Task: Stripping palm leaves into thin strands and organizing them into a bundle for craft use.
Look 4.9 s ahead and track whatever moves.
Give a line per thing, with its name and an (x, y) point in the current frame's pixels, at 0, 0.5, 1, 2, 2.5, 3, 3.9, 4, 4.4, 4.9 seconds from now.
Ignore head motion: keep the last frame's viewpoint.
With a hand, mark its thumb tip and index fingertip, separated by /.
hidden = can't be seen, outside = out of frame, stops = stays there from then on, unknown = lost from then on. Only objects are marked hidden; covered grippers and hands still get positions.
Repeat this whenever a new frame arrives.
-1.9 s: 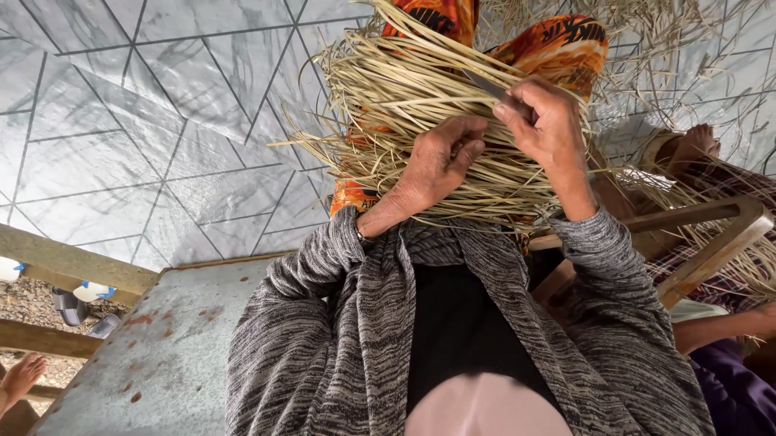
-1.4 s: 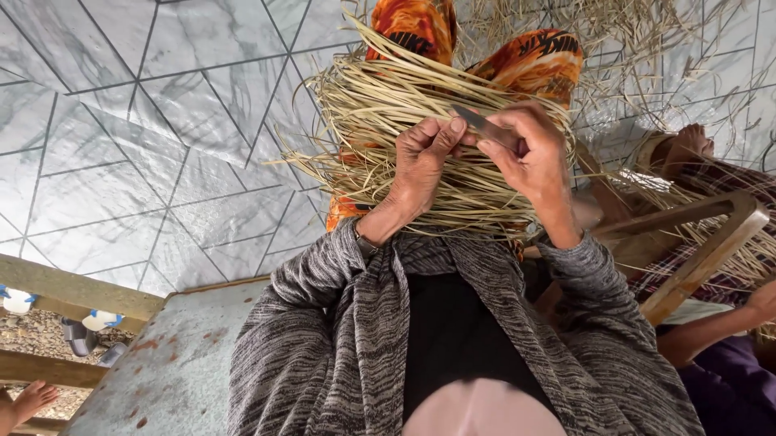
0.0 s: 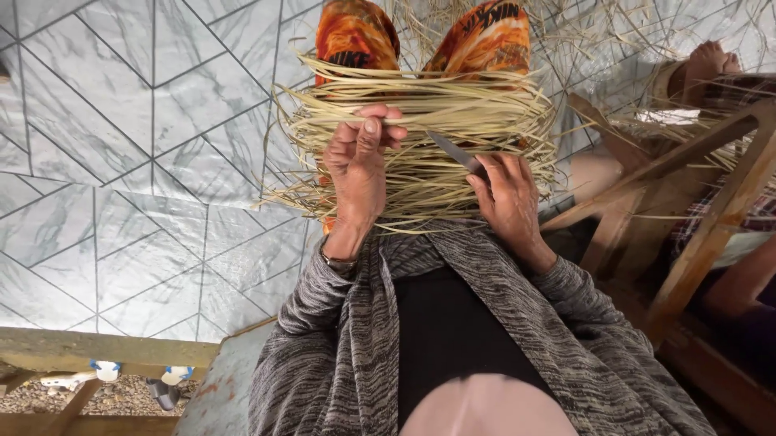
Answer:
knife with purple handle: (473, 163) (466, 160) (489, 166) stops
long dried palm leaf strip: (394, 122) (394, 146) (445, 162) (472, 109) (449, 115) (447, 118) (428, 134) (427, 95) (359, 85) (335, 74)
left hand: (372, 121)/(383, 112) (388, 143)/(404, 136) (383, 175)/(406, 177) (236, 142)/(236, 137) (324, 125)/(322, 127) (396, 119)/(406, 113) (389, 123)/(399, 128) (345, 110)/(354, 116) (217, 97)/(232, 86) (177, 76)/(174, 60)
right hand: (468, 176)/(477, 156) (465, 180)/(459, 159) (525, 108)/(512, 105) (657, 77)/(638, 70) (612, 95)/(567, 71) (514, 105)/(480, 96) (560, 88)/(543, 110) (596, 87)/(581, 107) (687, 97)/(679, 109) (692, 71)/(690, 93)

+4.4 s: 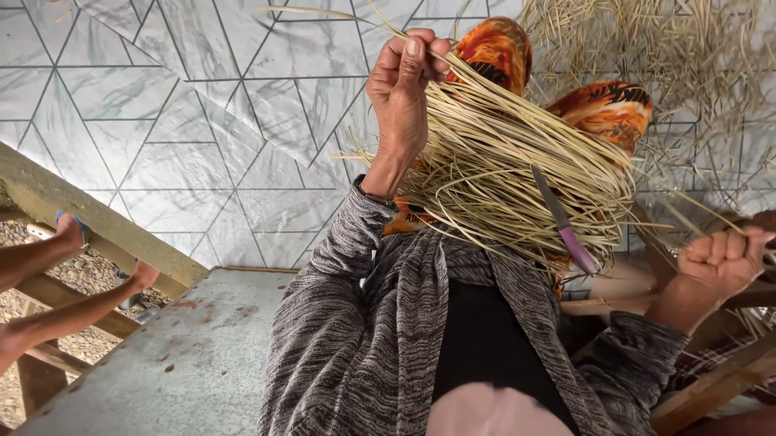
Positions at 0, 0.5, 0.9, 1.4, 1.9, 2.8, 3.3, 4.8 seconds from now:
long dried palm leaf strip: (497, 94) (472, 78) (668, 107) (680, 139) (686, 121) (764, 146) (746, 168) (712, 166)
left hand: (414, 47)/(429, 43) (375, 16)/(375, 2) (632, 123)/(643, 81) (571, 125)/(578, 138) (481, 91)/(480, 105) (688, 156)/(678, 164) (671, 147)/(665, 156) (580, 144)/(584, 154)
right hand: (769, 235)/(758, 241) outside/(766, 234) (727, 123)/(671, 99) outside outside (765, 151)/(708, 113) (760, 142)/(727, 116) outside

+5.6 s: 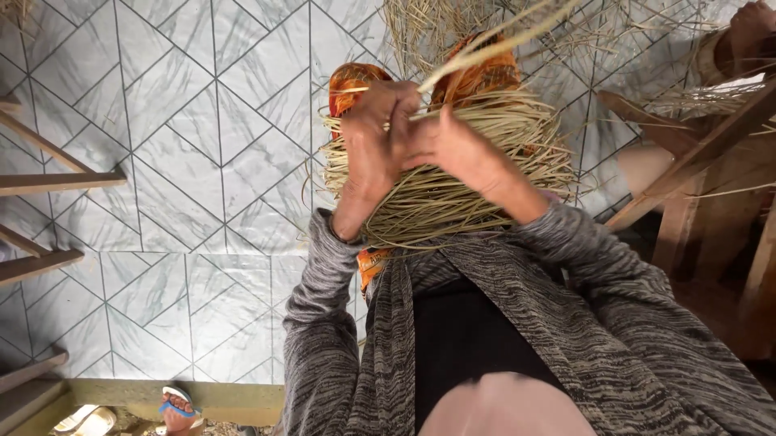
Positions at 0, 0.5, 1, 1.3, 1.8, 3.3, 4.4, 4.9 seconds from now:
long dried palm leaf strip: (449, 68) (475, 66) (526, 103) (545, 105) (541, 135) (481, 228) hidden hidden
left hand: (404, 99)/(416, 101) (438, 120)/(446, 127) (446, 164)/(451, 174) (412, 208)/(417, 213) (393, 232)/(399, 230) (353, 242)/(352, 239) (446, 207)/(422, 178) (439, 203)/(412, 179)
right hand: (455, 103)/(396, 126) (457, 102)/(440, 79) (531, 66)/(511, 76) (652, 28)/(622, 30) (670, 58)/(644, 59) (580, 206)/(572, 189) (401, 117)/(405, 109) (385, 115)/(390, 115)

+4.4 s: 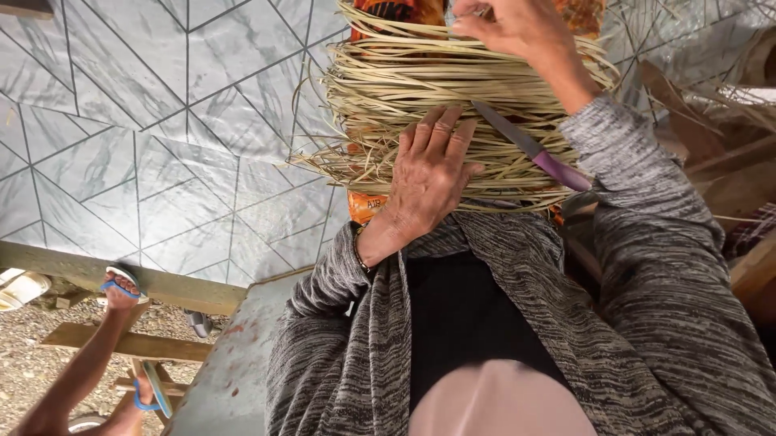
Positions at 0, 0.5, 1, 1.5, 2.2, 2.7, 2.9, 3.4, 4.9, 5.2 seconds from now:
long dried palm leaf strip: hidden (424, 13) (419, 51) (439, 48) outside (400, 20) (447, 72) (565, 48) (545, 55) (662, 72)
left hand: (485, 164)/(470, 122) (480, 159)/(457, 120) (416, 78)/(417, 39) (378, 70)/(389, 73) (255, 45)/(254, 37) (348, 62)/(343, 56) (431, 86)/(451, 96) (431, 104)/(452, 112) (474, 102)/(484, 108) (456, 90)/(470, 91)
right hand: (457, 26)/(464, 15) (436, 17)/(443, 18) (448, 50)/(448, 62) (482, 37)/(486, 42) outside (617, 8)/(587, 28) (509, 67)/(455, 81) outside (600, 11)/(615, 12) outside

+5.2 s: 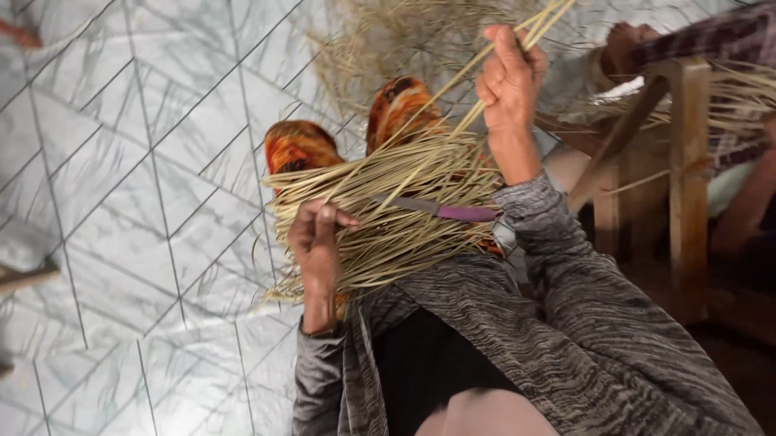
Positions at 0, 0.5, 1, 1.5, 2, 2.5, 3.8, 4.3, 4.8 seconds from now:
knife with purple handle: (436, 210) (436, 210) (436, 210) (436, 210) (436, 210) (432, 213) (417, 223) stops
long dried palm leaf strip: (443, 143) (454, 171) (458, 208) (451, 243) (395, 261) hidden hidden hidden hidden
left hand: (326, 207)/(333, 204) (357, 243)/(362, 246) (376, 269)/(373, 270) (337, 294)/(338, 293) (311, 290)/(310, 288) (295, 288)/(294, 281) (413, 230)/(382, 194) (411, 228)/(377, 196) (407, 227)/(380, 197)
right hand: (505, 33)/(496, 41) (544, 62)/(527, 64) (561, 104)/(549, 113) (544, 192)/(535, 198) (549, 179)/(576, 197) (437, 218)/(438, 207) (320, 179)/(329, 175) (298, 180)/(305, 183) (295, 176)/(297, 176)

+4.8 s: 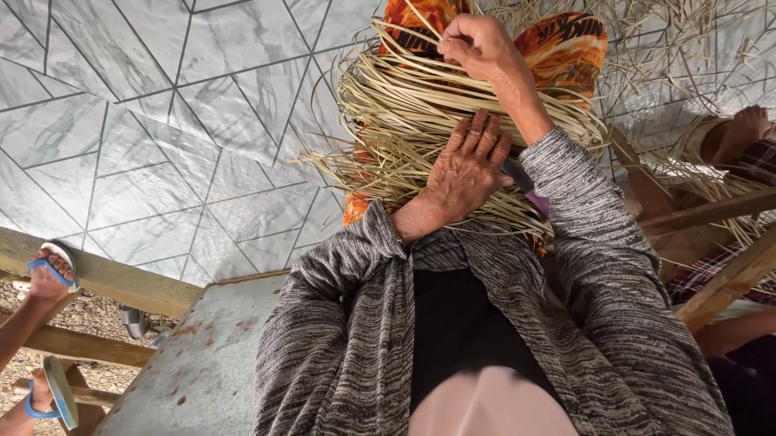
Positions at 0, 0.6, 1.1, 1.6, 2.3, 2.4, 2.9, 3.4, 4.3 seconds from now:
long dried palm leaf strip: (434, 36) (454, 34) (459, 68) (452, 90) (464, 92) (469, 93) (467, 93) (467, 93) (497, 128)
left hand: (516, 182)/(509, 133) (509, 146)/(498, 106) (469, 108)/(476, 83) (466, 105)/(471, 97) (487, 103)/(496, 99) (495, 111)/(501, 108) (495, 110)/(504, 108) (493, 110)/(498, 106) (508, 133)/(520, 139)
right hand: (441, 46)/(441, 47) (469, 38)/(478, 50) (476, 76)/(480, 82) (473, 106)/(479, 111) (502, 116)/(500, 124) (498, 119)/(498, 124) (503, 120)/(507, 120) (501, 121)/(509, 123) (575, 104)/(558, 105)

